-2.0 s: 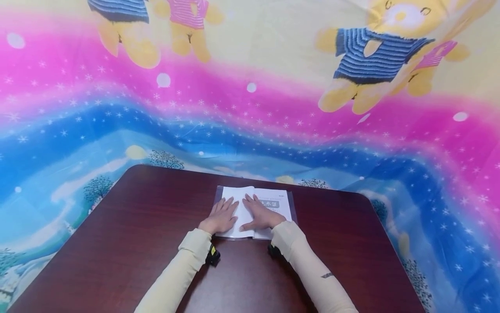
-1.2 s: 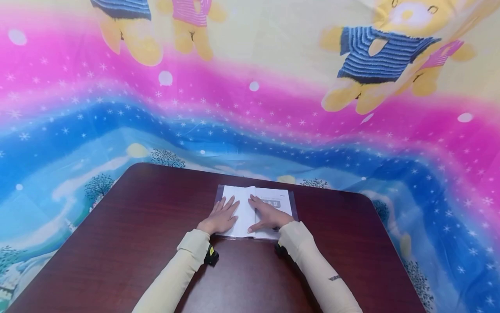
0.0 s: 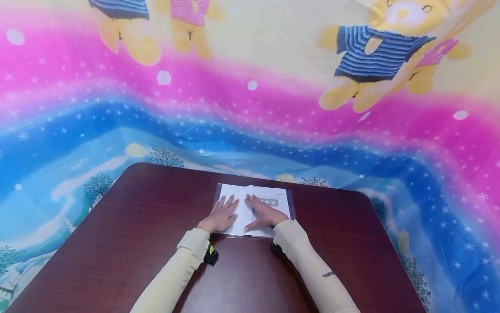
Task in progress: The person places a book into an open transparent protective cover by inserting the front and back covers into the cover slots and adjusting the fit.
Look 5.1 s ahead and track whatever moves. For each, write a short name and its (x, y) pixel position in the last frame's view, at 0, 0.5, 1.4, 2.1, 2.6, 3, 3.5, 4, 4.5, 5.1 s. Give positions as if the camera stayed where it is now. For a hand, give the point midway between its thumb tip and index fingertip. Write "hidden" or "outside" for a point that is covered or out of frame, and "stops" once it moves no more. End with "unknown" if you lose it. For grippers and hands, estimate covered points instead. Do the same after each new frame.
transparent plastic book cover: (291, 210) (291, 210) (291, 211) (291, 211) (290, 211) (290, 210) (290, 198) stops

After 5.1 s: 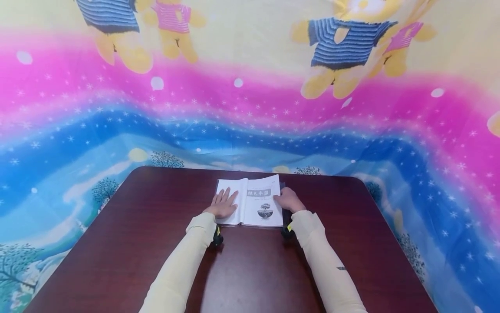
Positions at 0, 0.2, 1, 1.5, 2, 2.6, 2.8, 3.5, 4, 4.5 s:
green-covered book with white pages: (247, 202) (247, 201) (245, 201) (236, 201) (233, 202) (226, 206) stops
transparent plastic book cover: (284, 215) (284, 215) (267, 213) (256, 213) (230, 189) stops
left hand: (239, 198) (239, 197) (237, 200) (236, 187) (224, 182) (208, 180) (205, 181) stops
right hand: (279, 197) (276, 187) (256, 179) (252, 183) (245, 182) (232, 184) (232, 186) (232, 188) stops

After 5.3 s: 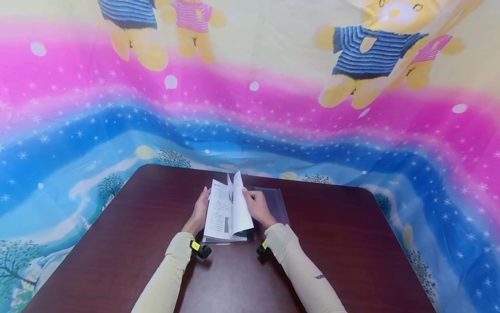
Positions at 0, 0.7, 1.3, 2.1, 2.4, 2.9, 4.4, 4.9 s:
green-covered book with white pages: (230, 210) (229, 211) (230, 211) (232, 213) (236, 213) (237, 214) stops
transparent plastic book cover: (274, 206) (274, 206) (274, 206) (274, 206) (274, 206) (274, 206) (302, 213) (311, 220)
right hand: (243, 197) (244, 198) (246, 198) (255, 202) (259, 199) (258, 200) (271, 220) (273, 223)

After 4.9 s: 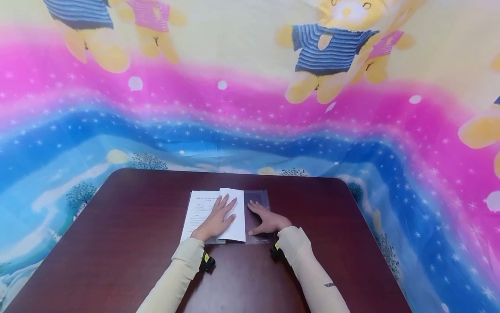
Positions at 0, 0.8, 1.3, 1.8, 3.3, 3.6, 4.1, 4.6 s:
left hand: (237, 207) (241, 215) (235, 213) (236, 213) (240, 216) stops

